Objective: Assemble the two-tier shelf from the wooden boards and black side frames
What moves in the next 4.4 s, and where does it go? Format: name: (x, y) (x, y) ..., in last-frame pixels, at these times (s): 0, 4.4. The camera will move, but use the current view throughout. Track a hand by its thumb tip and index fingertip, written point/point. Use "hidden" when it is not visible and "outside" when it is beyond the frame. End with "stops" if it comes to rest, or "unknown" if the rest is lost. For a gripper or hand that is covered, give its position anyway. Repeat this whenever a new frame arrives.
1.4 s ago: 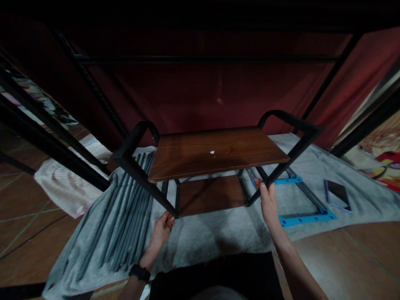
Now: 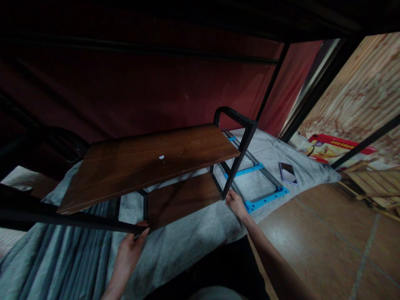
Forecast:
left hand: (149, 230)/(146, 225) (143, 238)/(146, 228)
right hand: (226, 194)/(226, 198) (228, 188)/(227, 185)

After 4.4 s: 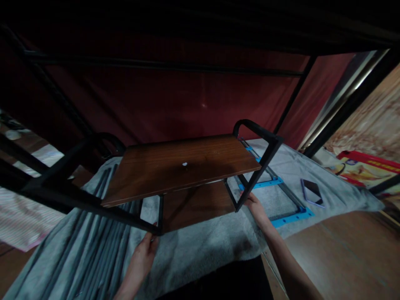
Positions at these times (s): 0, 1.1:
two-tier wooden shelf with black side frames: (186, 177) (199, 171)
left hand: (157, 239)/(160, 229) (156, 235)/(155, 240)
right hand: (243, 200)/(242, 197) (234, 206)/(235, 200)

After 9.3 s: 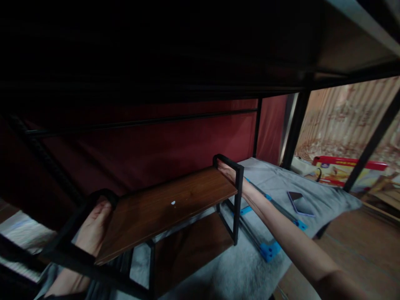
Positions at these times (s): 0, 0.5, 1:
right hand: (220, 168)/(214, 161) (220, 168)/(215, 164) (216, 166)/(218, 170)

